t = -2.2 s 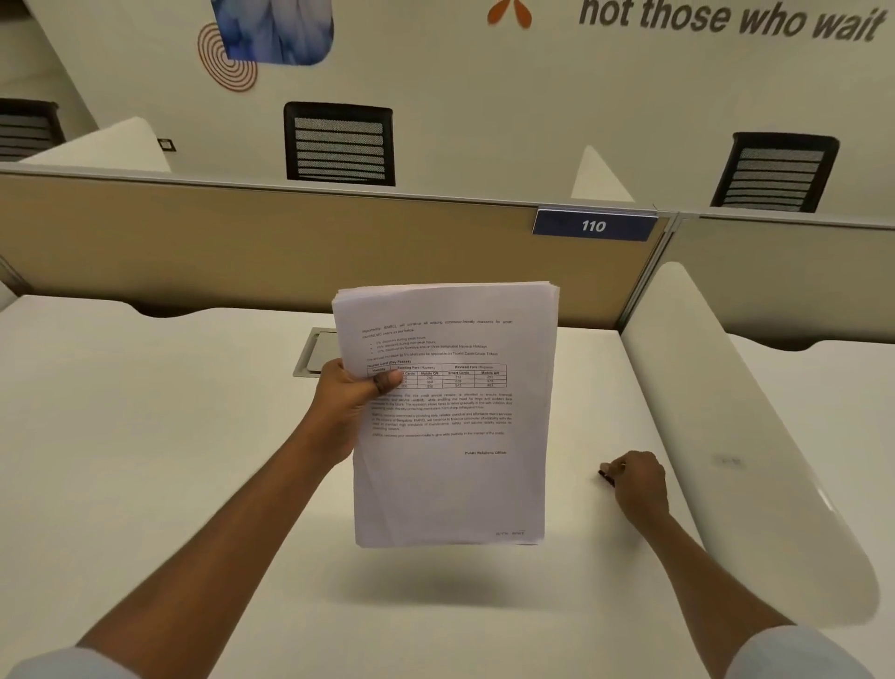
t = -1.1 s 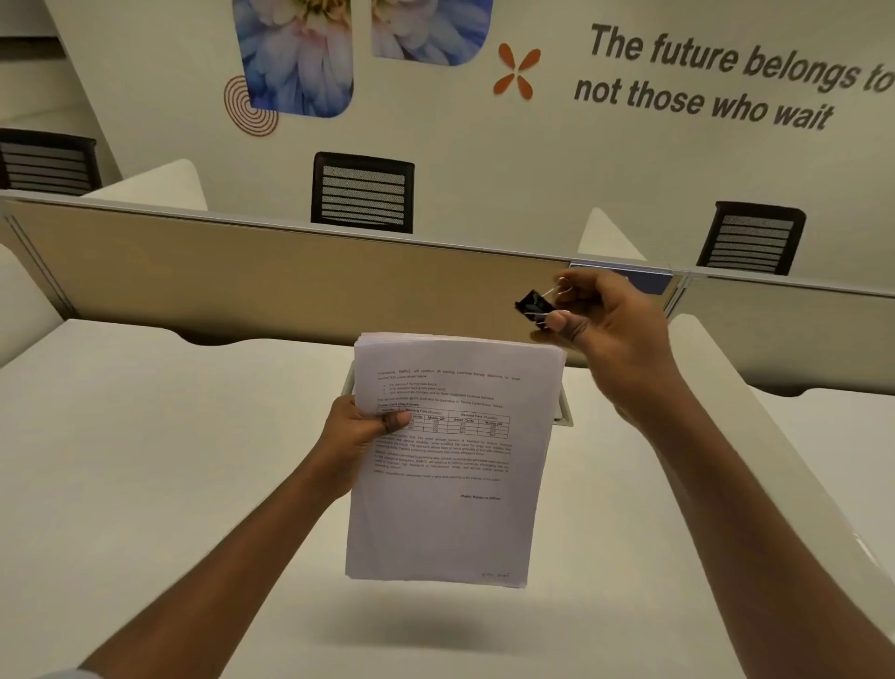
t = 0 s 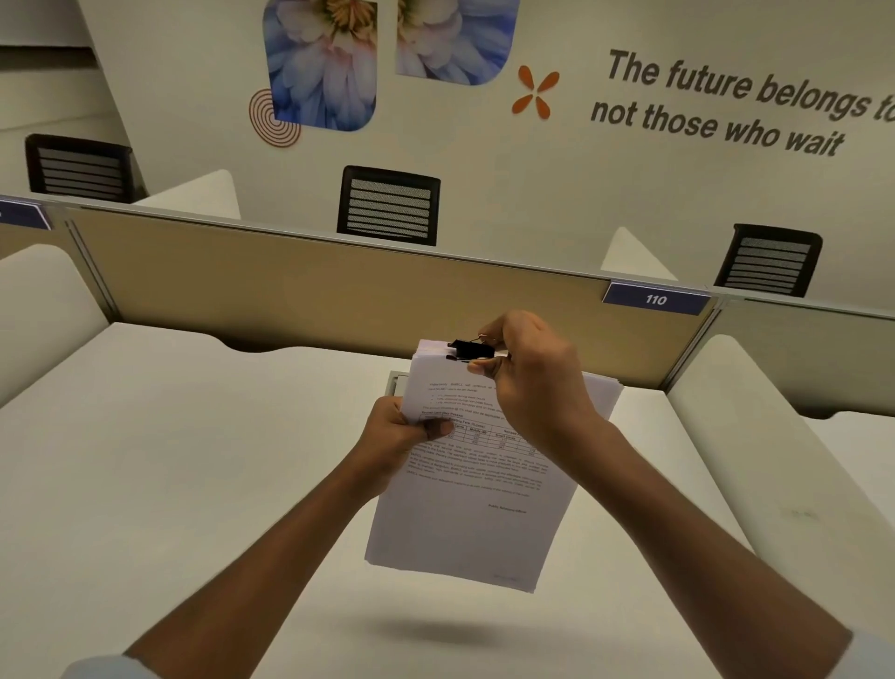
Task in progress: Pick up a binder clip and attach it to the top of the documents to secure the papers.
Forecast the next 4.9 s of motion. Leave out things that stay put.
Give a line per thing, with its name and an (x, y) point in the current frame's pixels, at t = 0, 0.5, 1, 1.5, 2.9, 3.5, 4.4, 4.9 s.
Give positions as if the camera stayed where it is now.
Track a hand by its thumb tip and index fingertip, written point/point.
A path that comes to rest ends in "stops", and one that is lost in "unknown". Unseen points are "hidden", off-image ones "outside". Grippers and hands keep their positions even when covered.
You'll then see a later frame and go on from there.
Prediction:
stack of printed papers: (478, 469) (482, 467) (481, 466) (484, 518) (465, 529) (460, 530) (453, 528) (457, 545)
black binder clip: (471, 350) (476, 348) (474, 350) (468, 396) (460, 416) (456, 427) (456, 435) (452, 441)
left hand: (455, 423)/(451, 398) (455, 422)/(457, 401) (451, 424)/(454, 400) (453, 463)/(454, 440) (440, 468)/(442, 451) (436, 462)/(438, 444) (434, 449)/(436, 451) (423, 440)/(419, 464)
right hand: (478, 364)/(489, 345) (482, 360)/(497, 347) (489, 355)/(493, 335) (486, 399)/(479, 381) (473, 416)/(471, 397) (466, 424)/(468, 401) (464, 427)/(462, 407) (465, 436)/(460, 418)

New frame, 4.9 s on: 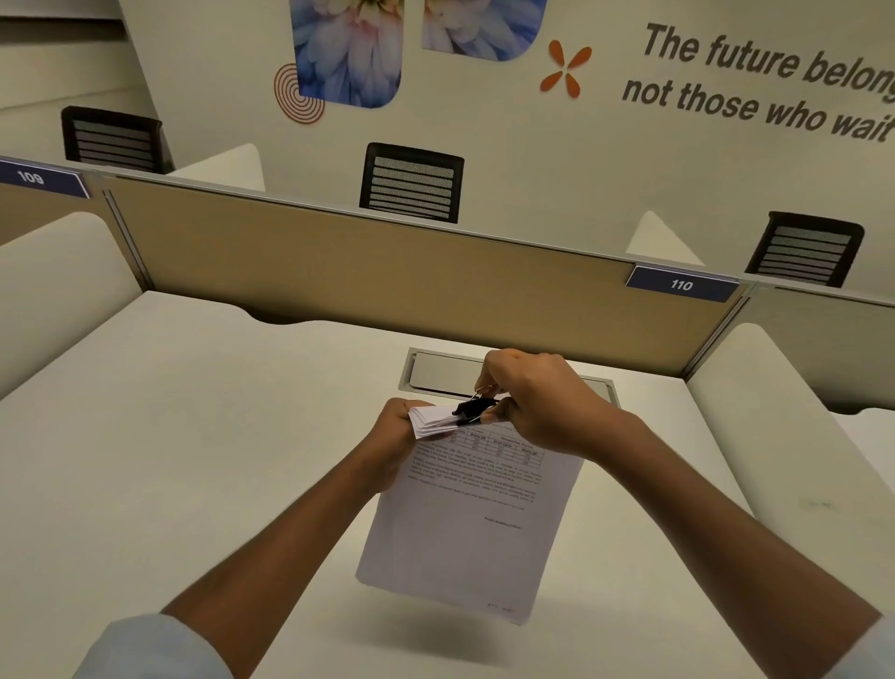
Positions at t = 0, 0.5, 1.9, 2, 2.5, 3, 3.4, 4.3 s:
stack of printed papers: (473, 510) (472, 502) (528, 577) (523, 585) (506, 572) stops
black binder clip: (473, 409) (474, 398) (497, 431) (494, 440) (491, 456) (491, 461) (490, 456) (487, 446)
left hand: (443, 410)/(439, 432) (442, 401)/(450, 415) (492, 518)/(489, 496) (490, 526)/(485, 505) (485, 519)/(473, 505) (488, 486)/(477, 473) (484, 487)/(484, 472) (484, 478)/(484, 460)
right hand: (485, 405)/(481, 387) (486, 400)/(485, 385) (497, 426)/(507, 408) (492, 438)/(503, 417) (487, 447)/(500, 434) (496, 450)/(499, 441) (487, 447)/(495, 438) (494, 442)/(486, 421)

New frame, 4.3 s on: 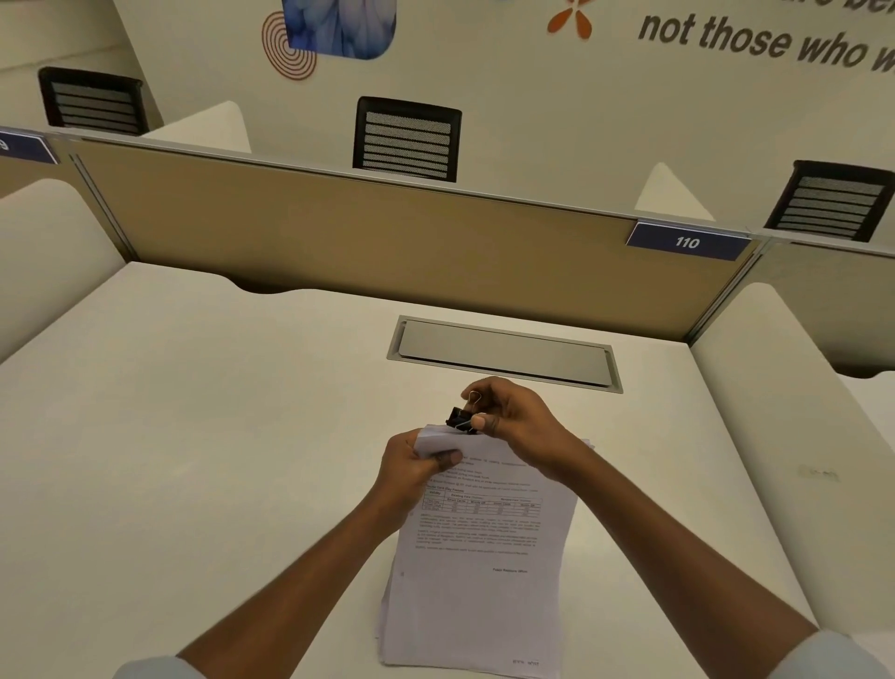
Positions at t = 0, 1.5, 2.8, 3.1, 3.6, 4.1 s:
stack of printed papers: (481, 546) (477, 549) (488, 538) (508, 530) (591, 499) (660, 469)
black binder clip: (461, 419) (453, 437) (454, 421) (467, 410) (546, 387) (615, 379)
left hand: (460, 451)/(462, 431) (460, 453)/(462, 445) (465, 444)/(457, 434) (480, 482)/(468, 463) (549, 472)/(544, 450) (619, 447)/(607, 433)
right hand: (469, 414)/(462, 392) (467, 429)/(463, 412) (538, 506)/(535, 484) (556, 502)/(553, 482) (636, 465)/(640, 455) (695, 441)/(712, 437)

